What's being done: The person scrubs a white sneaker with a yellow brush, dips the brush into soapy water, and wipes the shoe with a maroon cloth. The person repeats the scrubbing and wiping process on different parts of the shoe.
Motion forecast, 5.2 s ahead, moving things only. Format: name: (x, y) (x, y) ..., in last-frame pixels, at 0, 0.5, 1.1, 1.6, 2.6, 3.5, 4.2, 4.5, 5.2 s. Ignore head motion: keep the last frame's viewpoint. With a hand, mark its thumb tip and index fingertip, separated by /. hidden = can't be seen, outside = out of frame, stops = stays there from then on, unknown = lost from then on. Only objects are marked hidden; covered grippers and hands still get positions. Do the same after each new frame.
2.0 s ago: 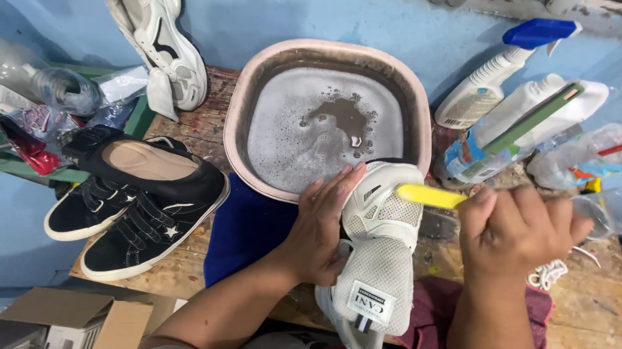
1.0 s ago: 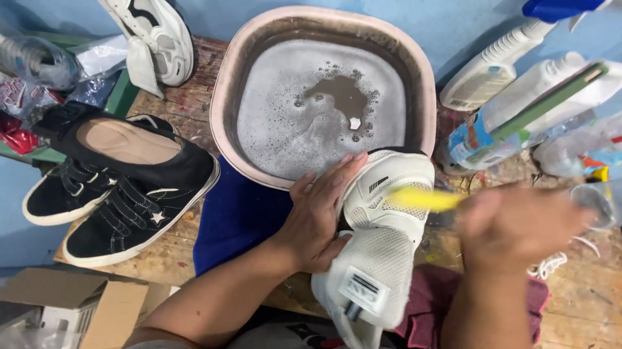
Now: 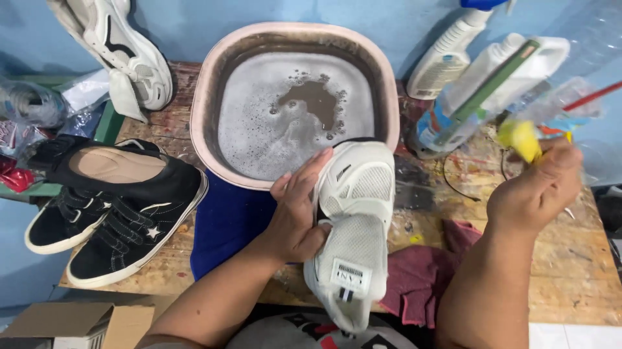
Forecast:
white sneaker with black trim: (353, 231) (346, 245) (348, 256) (350, 241) (350, 250) (348, 245) (343, 240) (341, 240) (377, 240)
yellow brush: (530, 145) (445, 232) (427, 232) (436, 259) stops
left hand: (326, 219)/(315, 174) (297, 284)/(284, 251) (341, 298)/(343, 311) (351, 292)/(336, 280) (333, 278)/(344, 247) (324, 251)/(359, 217) (315, 248)/(344, 218) (312, 247)/(339, 216) (340, 290)/(339, 226)
right hand: (570, 161)/(531, 149) (424, 262)/(439, 236) (428, 246)/(434, 231) (357, 291)/(401, 250) (396, 199)/(409, 184) (371, 245)/(370, 237) (341, 263)/(319, 252) (354, 267)/(322, 264) (417, 246)/(421, 212)

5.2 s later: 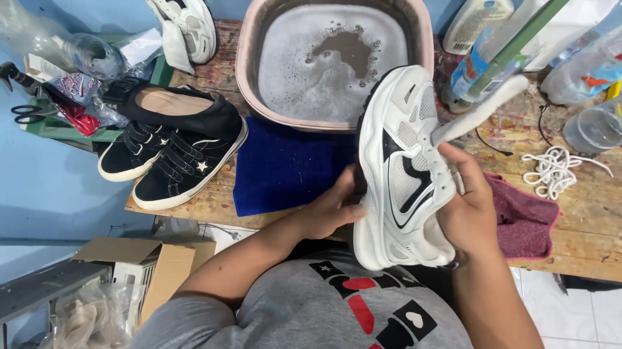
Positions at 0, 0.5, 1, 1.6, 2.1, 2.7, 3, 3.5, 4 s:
white sneaker with black trim: (403, 170) (402, 163) (386, 145) (355, 127) (376, 164) (407, 144) (354, 172) (351, 164) (359, 163)
yellow brush: (460, 166) (460, 166) (460, 166) (460, 166) (460, 166) (460, 166) (460, 166) (460, 166) (450, 150)
left hand: (367, 209)/(367, 159) (370, 179)/(376, 146) (356, 160)/(362, 133) (295, 138)/(334, 107) (314, 138)/(323, 119) (363, 236)/(384, 186) (368, 217)/(384, 197) (332, 214)/(348, 154) (342, 226)/(350, 142)
right hand: (443, 173)/(449, 141) (452, 181)/(446, 156) (418, 229)/(420, 209) (387, 235)/(384, 221) (387, 247)/(387, 183) (395, 229)/(418, 178) (362, 256)/(373, 195) (493, 147)/(489, 142) (462, 162)/(470, 165)

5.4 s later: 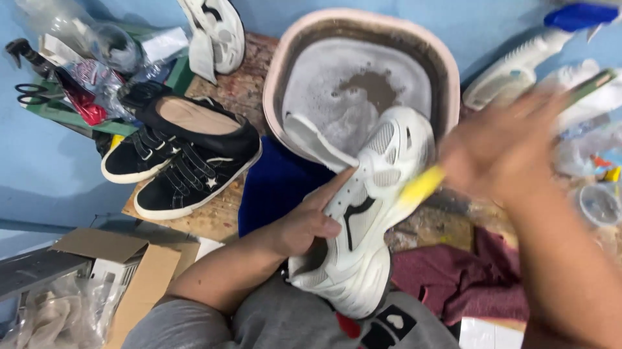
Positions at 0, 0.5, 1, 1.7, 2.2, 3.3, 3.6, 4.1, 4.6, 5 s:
white sneaker with black trim: (364, 213) (364, 214) (366, 212) (356, 178) (355, 166) (356, 149) (355, 152) (354, 157) (347, 155) (356, 158)
yellow brush: (432, 177) (411, 210) (502, 92) (442, 125) (422, 127) (448, 80) (451, 75) (427, 88) (387, 128) (418, 106)
left hand: (337, 225)/(356, 170) (336, 228)/(356, 171) (339, 231)/(364, 173) (345, 207)/(346, 145) (346, 167)/(351, 131) (342, 160)/(365, 124) (338, 163)/(362, 126) (338, 173)/(363, 129) (336, 171)/(360, 136) (348, 182)/(370, 153)
right hand: (446, 141)/(466, 161) (442, 157)/(446, 178) (515, 68)/(526, 97) (448, 129)/(459, 119) (444, 97)/(446, 109) (465, 70)/(477, 84) (467, 60)/(477, 77) (441, 61)/(453, 82) (430, 90)/(437, 114) (438, 97)/(443, 118)

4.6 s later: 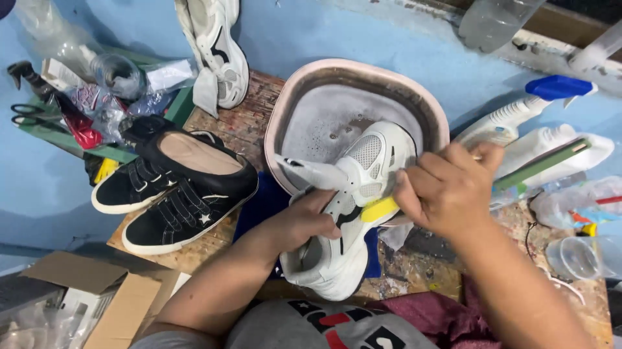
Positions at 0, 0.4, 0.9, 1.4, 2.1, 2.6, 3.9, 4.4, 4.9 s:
white sneaker with black trim: (348, 211) (356, 213) (355, 215) (352, 220) (348, 209) (350, 213) (340, 205) (338, 203) (328, 209)
yellow brush: (392, 204) (422, 177) (413, 187) (390, 193) (367, 224) (423, 182) (387, 206) (381, 215) (455, 225)
left hand: (337, 229)/(360, 192) (348, 239)/(369, 208) (336, 192)/(367, 190) (353, 227)/(363, 207) (306, 182)/(333, 175) (329, 202)/(332, 180) (296, 164)/(340, 172) (293, 166)/(337, 163) (288, 168)/(330, 166)
right hand: (430, 161)/(436, 182) (436, 164)/(441, 183) (423, 171)/(428, 187) (407, 173)/(403, 204) (396, 193)/(406, 202) (442, 169)/(443, 194) (399, 187)/(408, 206) (398, 199)/(400, 217) (446, 238)/(457, 234)

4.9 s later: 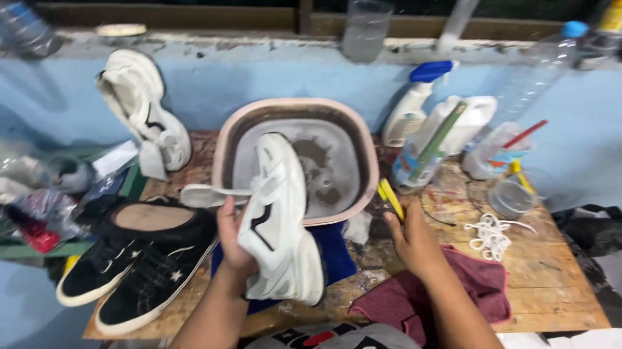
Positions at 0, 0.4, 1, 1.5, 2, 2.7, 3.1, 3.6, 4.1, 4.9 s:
white sneaker with black trim: (278, 221) (273, 226) (269, 225) (269, 219) (264, 213) (272, 219) (277, 218) (274, 216) (268, 218) (273, 218)
yellow brush: (393, 201) (391, 215) (396, 208) (395, 209) (391, 212) (397, 213) (405, 206) (401, 203) (399, 204) (443, 145)
left hand: (231, 196)/(269, 184) (243, 203)/(263, 204) (242, 207)/(257, 206) (239, 206)/(249, 205) (238, 209)/(241, 201) (247, 210)/(249, 205) (246, 203)/(254, 210) (246, 203)/(251, 204) (243, 213)/(238, 201) (233, 200)/(254, 187)
right hand: (388, 214)/(398, 207) (395, 228)/(399, 227) (404, 227)/(404, 222) (402, 227)/(402, 222) (398, 229)/(398, 224) (400, 228)/(400, 226) (404, 220)/(409, 219) (402, 224)/(406, 215) (405, 217)/(399, 215) (465, 147)/(457, 144)

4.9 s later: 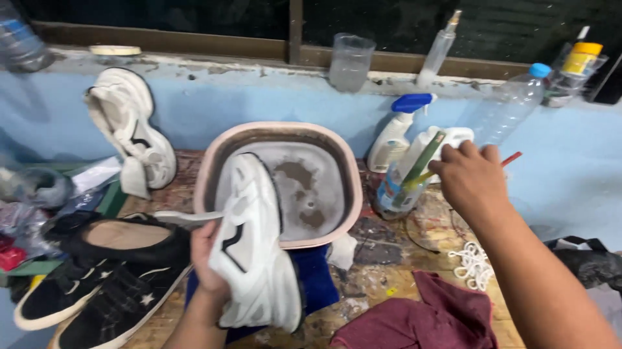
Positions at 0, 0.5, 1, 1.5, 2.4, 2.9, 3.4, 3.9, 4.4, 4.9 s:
white sneaker with black trim: (253, 244) (254, 242) (258, 243) (260, 244) (264, 242) (263, 247) (270, 247) (267, 243) (273, 245) (275, 249)
yellow brush: (424, 177) (406, 195) (434, 177) (370, 203) (316, 222) (300, 238) (304, 249) (310, 177) (295, 182) (303, 204)
left hand: (212, 224)/(235, 212) (222, 224)/(238, 223) (219, 219)/(249, 209) (219, 205)/(260, 211) (222, 213)/(256, 210) (229, 210)/(254, 211) (232, 221)/(260, 220) (242, 220)/(258, 228) (245, 222)/(268, 226) (248, 229)/(272, 227)
right hand: (445, 180)/(437, 176) (430, 184)/(422, 185) (459, 171)/(454, 169) (385, 202)/(388, 198) (320, 210)/(327, 220) (306, 215)/(315, 234) (317, 217)/(326, 227) (318, 150)/(331, 162) (290, 163)/(314, 167) (304, 118)/(323, 127)

